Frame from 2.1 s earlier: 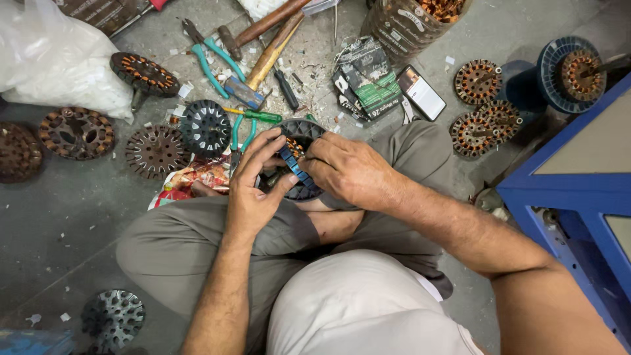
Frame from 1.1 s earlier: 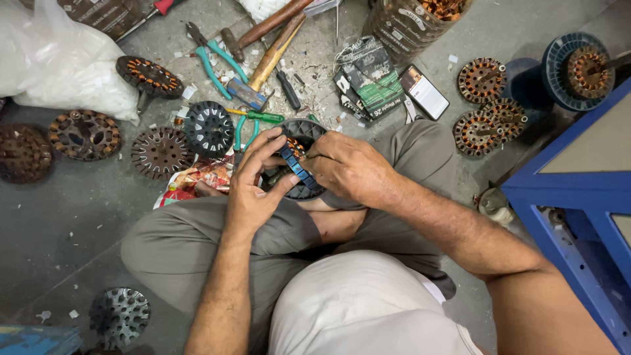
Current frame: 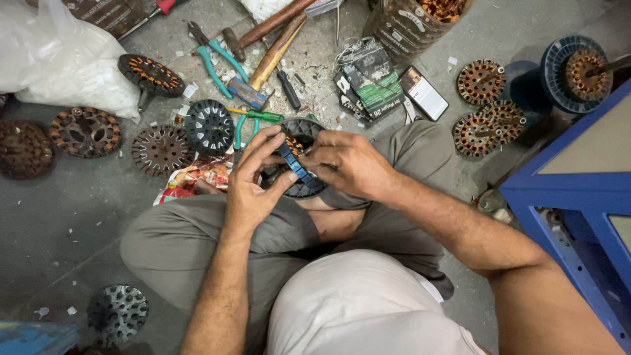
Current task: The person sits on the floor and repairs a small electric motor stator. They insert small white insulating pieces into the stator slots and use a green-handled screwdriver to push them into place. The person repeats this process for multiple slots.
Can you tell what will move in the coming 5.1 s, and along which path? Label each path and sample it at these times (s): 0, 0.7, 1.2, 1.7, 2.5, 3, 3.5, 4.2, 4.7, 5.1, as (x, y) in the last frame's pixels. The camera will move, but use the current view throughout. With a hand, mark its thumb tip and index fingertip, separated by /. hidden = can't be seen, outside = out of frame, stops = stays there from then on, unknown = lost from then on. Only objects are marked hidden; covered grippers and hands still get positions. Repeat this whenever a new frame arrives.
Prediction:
blue-edged stator with copper coils: (296, 163) (290, 161) (294, 159) (294, 161) (294, 162) (292, 162) (296, 164) (294, 158) (300, 154) (308, 152)
left hand: (296, 176)/(282, 135) (290, 173)/(276, 129) (294, 175)/(287, 168) (292, 176)/(286, 168) (293, 176)/(287, 168) (292, 174)/(285, 168) (295, 175)/(288, 170) (283, 173)/(277, 156) (327, 186)/(281, 116) (331, 184)/(287, 112)
right hand: (312, 171)/(305, 162) (308, 166)/(299, 157) (313, 170)/(306, 163) (313, 164)/(307, 159) (311, 167)/(306, 163) (308, 170)/(304, 155) (311, 171)/(307, 160) (335, 131)/(338, 126) (336, 141)/(341, 132) (337, 142)/(342, 135)

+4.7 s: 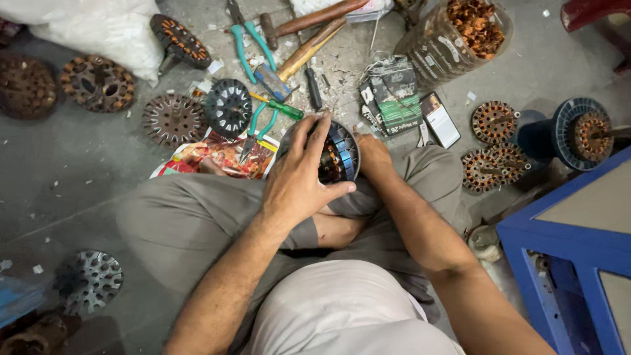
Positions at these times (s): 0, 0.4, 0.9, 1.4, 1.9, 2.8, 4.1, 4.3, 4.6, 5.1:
blue-edged stator with copper coils: (332, 155) (341, 155) (324, 159) (327, 164) (323, 165) (323, 165) (336, 165) (337, 164) (330, 164) (324, 168)
green-handled screwdriver: hidden hidden hidden hidden hidden hidden hidden hidden (370, 134) (392, 185)
left hand: (351, 191)/(325, 114) (355, 190)/(331, 111) (333, 198)/(311, 124) (326, 188)/(317, 132) (322, 187)/(313, 131) (320, 175)/(315, 128) (351, 195)/(333, 120) (352, 196)/(334, 121) (347, 197)/(327, 128) (322, 185)/(322, 143)
right hand: (351, 150)/(356, 142) (352, 150)/(357, 145) (351, 144)/(351, 140) (341, 165)/(338, 162) (335, 171)/(340, 165) (335, 171)/(339, 160) (351, 144)/(354, 142) (349, 151)/(353, 143) (357, 146)/(363, 137) (362, 185)/(379, 172)

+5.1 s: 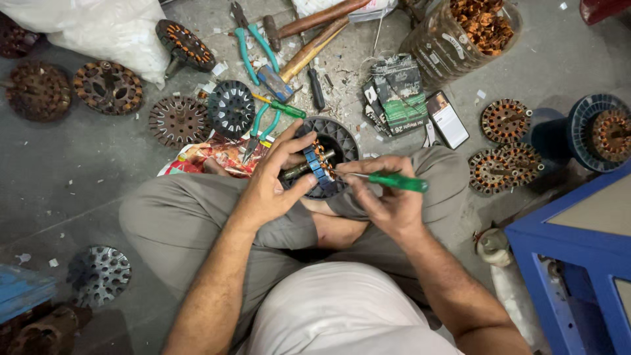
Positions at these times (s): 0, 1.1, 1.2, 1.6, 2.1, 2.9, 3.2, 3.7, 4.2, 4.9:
green-handled screwdriver: (383, 179) (374, 171) (375, 177) (362, 190) (363, 178) (356, 168) (350, 138) (348, 131) (356, 138) (358, 118)
left hand: (313, 180)/(313, 138) (312, 178)/(312, 141) (311, 178)/(312, 142) (312, 180)/(313, 143) (311, 176)/(306, 137) (327, 192)/(306, 174) (326, 190)/(302, 177) (327, 191)/(304, 177) (326, 187)/(304, 168) (334, 196)/(291, 126)
right hand: (353, 180)/(370, 166) (343, 175)/(364, 163) (342, 176)/(362, 168) (337, 183)/(350, 181) (339, 174)/(350, 169) (329, 168)/(342, 157) (330, 154)/(346, 132) (331, 154)/(341, 131) (335, 153)/(346, 130) (373, 127)/(372, 122)

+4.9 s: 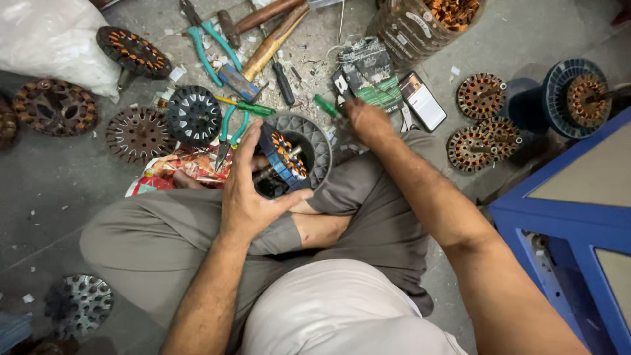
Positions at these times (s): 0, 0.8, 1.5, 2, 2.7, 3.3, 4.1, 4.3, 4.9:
small white insulating piece: hidden (349, 157) (329, 240) (327, 223) (322, 213) (320, 208) (297, 166) (294, 165) (292, 160)
left hand: (310, 196)/(256, 130) (281, 214)/(279, 203) (321, 244)/(323, 240) (323, 228)/(318, 223) (317, 222)/(313, 208) (313, 216)/(310, 207) (278, 169)/(278, 134) stops
right hand: (349, 119)/(348, 114) (352, 164)/(357, 158) (337, 248)/(337, 230) (336, 223)/(335, 219) (331, 219)/(327, 206) (329, 215)/(325, 202) (309, 173)/(298, 161) stops

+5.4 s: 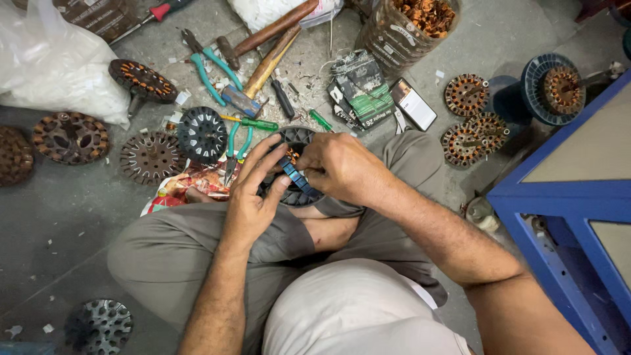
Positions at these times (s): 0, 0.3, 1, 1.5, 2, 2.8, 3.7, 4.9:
small white insulating piece: (301, 171) (301, 171) (301, 172) hidden hidden hidden (305, 183) (306, 187)
left hand: (290, 177)/(285, 145) (294, 184)/(287, 145) (295, 185)/(288, 148) (296, 185)/(288, 150) (296, 185)/(288, 150) (295, 185)/(288, 148) (290, 189)/(271, 152) (291, 189)/(286, 183)

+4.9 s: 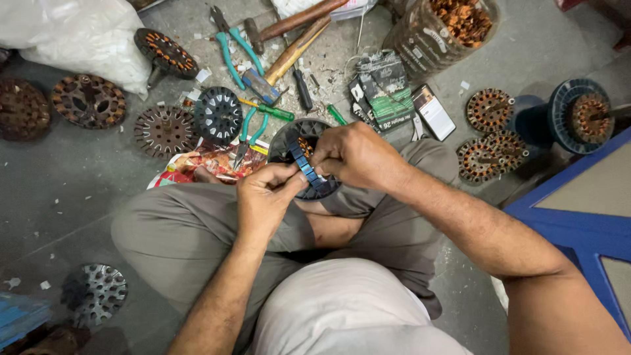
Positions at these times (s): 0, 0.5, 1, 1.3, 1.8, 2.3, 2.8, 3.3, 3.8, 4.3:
green-handled screwdriver: (341, 121) (341, 121) (341, 121) (341, 121) (347, 119) (384, 106) (379, 150) (362, 147) (386, 154) (379, 157)
left hand: (303, 176)/(299, 170) (310, 177)/(304, 169) (303, 171)/(298, 164) (287, 171)/(282, 152) (335, 194)/(297, 117) (335, 192)/(297, 124) (310, 179)/(304, 129) (308, 177)/(306, 139) stops
right hand: (320, 171)/(316, 163) (324, 174)/(326, 164) (319, 167)/(314, 153) (355, 124)/(356, 119) (352, 126)/(354, 122) (367, 119)/(375, 108) (339, 172)/(356, 155) (329, 165)/(350, 145) (337, 166)/(362, 152) (328, 168)/(347, 157)

